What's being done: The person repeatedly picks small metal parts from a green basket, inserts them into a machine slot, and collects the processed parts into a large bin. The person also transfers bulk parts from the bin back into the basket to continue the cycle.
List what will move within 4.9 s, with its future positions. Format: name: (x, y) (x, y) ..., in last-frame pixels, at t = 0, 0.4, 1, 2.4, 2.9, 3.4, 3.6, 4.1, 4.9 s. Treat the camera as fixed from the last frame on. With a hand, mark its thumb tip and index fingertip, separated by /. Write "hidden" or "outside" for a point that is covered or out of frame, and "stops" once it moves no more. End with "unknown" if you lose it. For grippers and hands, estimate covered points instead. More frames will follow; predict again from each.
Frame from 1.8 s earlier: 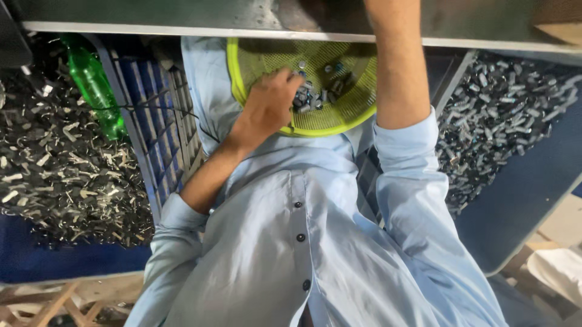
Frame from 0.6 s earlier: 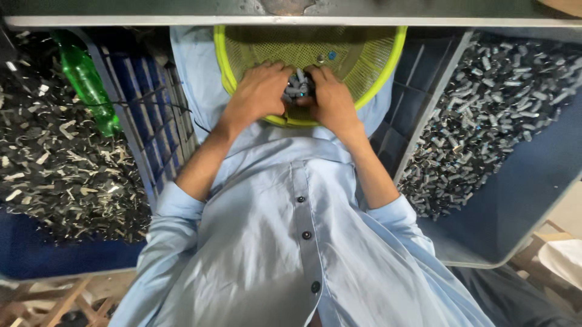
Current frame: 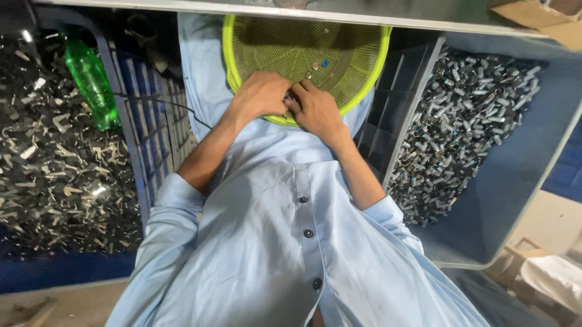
handful of small gray parts: (291, 95) (289, 93) (294, 83) (330, 72) hidden hidden hidden hidden hidden
handful of small gray and blue parts: hidden hidden hidden (293, 80) (292, 85) (292, 85) (292, 85) (288, 88) (299, 94)
left hand: (287, 107)/(281, 95) (283, 95)/(283, 89) (289, 80)/(288, 73) (293, 85)/(289, 63) (277, 97)/(270, 82) (274, 96)/(275, 83) (272, 96)/(277, 80) (276, 94)/(281, 82) (282, 104)/(289, 90)
right hand: (285, 105)/(292, 91) (286, 95)/(293, 91) (297, 74)/(297, 80) (350, 54)/(341, 53) unknown

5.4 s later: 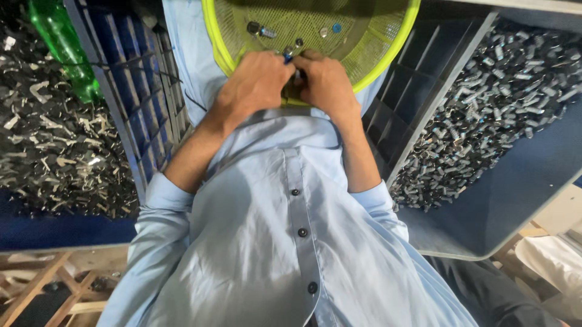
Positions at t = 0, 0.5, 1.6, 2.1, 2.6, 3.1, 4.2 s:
green mesh basket: (309, 27) (309, 27) (309, 27) (309, 27) (309, 27) (298, 19) (513, 141)
handful of small gray and blue parts: (293, 68) (303, 52) (307, 71) outside hidden hidden hidden
few small blue and silver bits: hidden hidden hidden (296, 63) (296, 63) (296, 63) (418, 129)
small gray metal part: hidden hidden hidden hidden (248, 50) (244, 51) (385, 27)
left hand: (280, 81)/(282, 76) (295, 34)/(304, 37) (301, 81)/(307, 62) (252, 61)/(264, 24) (235, 61)/(238, 44) (241, 55)/(240, 46) (385, 38)/(389, 20)
right hand: (301, 84)/(297, 68) (341, 40)/(325, 35) (321, 46)/(307, 46) outside unknown

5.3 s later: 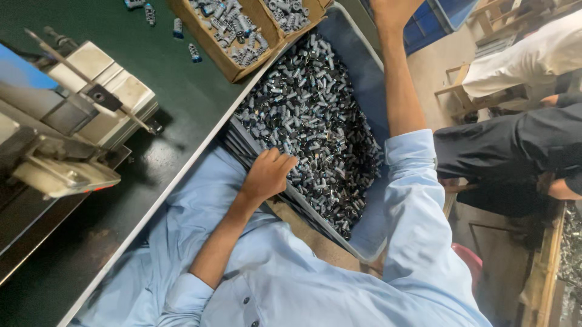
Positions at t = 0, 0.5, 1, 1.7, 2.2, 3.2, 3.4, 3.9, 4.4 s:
green mesh basket: hidden hidden (255, 257) (165, 243) (153, 238) (178, 219) stops
small gray metal part: hidden hidden (167, 296) (191, 271) hidden hidden hidden hidden hidden
left hand: (284, 170)/(294, 161) (282, 173)/(287, 170) (170, 291)/(167, 278) (190, 279)/(185, 272) (183, 273)/(185, 254) (255, 160)/(270, 149) (301, 90)/(312, 74) (306, 84)/(332, 54) (302, 95)/(329, 57)

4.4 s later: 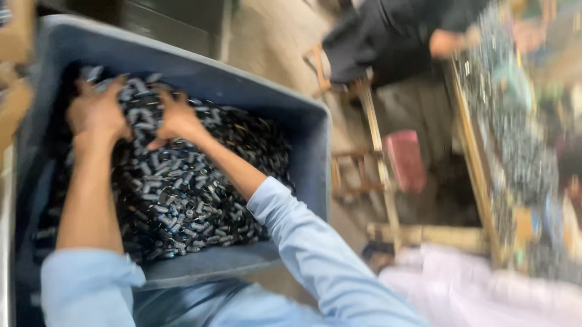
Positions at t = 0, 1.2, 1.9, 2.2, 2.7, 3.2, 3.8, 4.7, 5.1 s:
bunch of gray and black metal parts: (141, 111) (160, 159) outside outside outside stops
bunch of gray and black metal parts: hidden hidden hidden hidden hidden (159, 194) (156, 194) (177, 204) (147, 255)
left hand: (133, 139)/(124, 72) (157, 187)/(148, 139) outside outside (153, 234)/(141, 191) (143, 201)/(134, 163) (139, 211)/(138, 167) (168, 222)/(162, 184) (158, 289)/(142, 243)
right hand: (146, 152)/(153, 74) (154, 186)/(158, 136) outside outside (148, 225)/(142, 157) (152, 226)/(140, 160) (155, 225)/(145, 164) (179, 235)/(174, 186) (173, 297)/(153, 233)

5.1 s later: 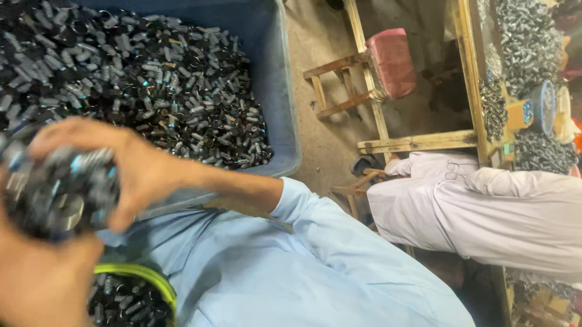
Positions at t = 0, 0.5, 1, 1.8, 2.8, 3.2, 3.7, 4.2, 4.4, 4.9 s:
bunch of gray and black metal parts: (59, 191) (105, 313) outside outside stops
bunch of gray and black metal parts: hidden hidden hidden hidden (178, 97) (182, 97) (187, 98) (194, 80) (190, 72) (226, 66)
left hand: (93, 223)/(48, 179) (117, 316)/(72, 310) (118, 321)/outside (129, 280)/(114, 266) (153, 108)/(138, 54) (157, 111)/(145, 67) (179, 123)/(157, 73) (194, 88)/(177, 61) (194, 84)/(175, 53) (218, 82)/(212, 45)
right hand: (115, 228)/(56, 165) outside outside (157, 159)/(152, 121) (176, 124)/(168, 51) (170, 124)/(164, 61) (177, 125)/(167, 70) (197, 113)/(177, 63) (204, 106)/(182, 77) (234, 99)/(215, 76)

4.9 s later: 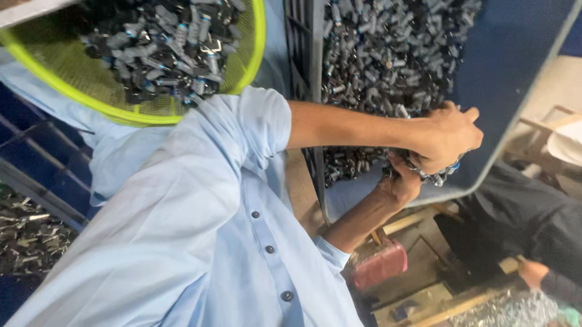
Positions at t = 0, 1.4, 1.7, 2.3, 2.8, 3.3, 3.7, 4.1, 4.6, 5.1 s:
green mesh basket: (145, 41) (145, 41) (145, 41) (145, 41) (162, 38) (161, 39) (166, 34) (153, 41) (96, 51) (93, 53)
bunch of gray and black metal parts: (429, 163) (147, 61) (137, 57) (151, 61) (151, 61) (151, 61) (158, 54) (145, 58) (88, 66) (87, 61)
left hand: (418, 158)/(449, 153) (153, 76)/(99, 33) (137, 81)/(68, 25) (165, 100)/(105, 25) (146, 103)/(73, 56) (143, 97)/(65, 65) (112, 93)/(50, 58) (53, 85)/(29, 54) (7, 107)/outside (135, 128)/(110, 104)
right hand: (393, 165)/(412, 147) (171, 85)/(164, 31) (143, 81)/(153, 21) (188, 105)/(169, 39) (261, 56)/(277, 16) (195, 79)/(219, 29) (264, 55)/(281, 33) (247, 36)/(242, 29) (205, 63)/(216, 32) (151, 112)/(115, 97)

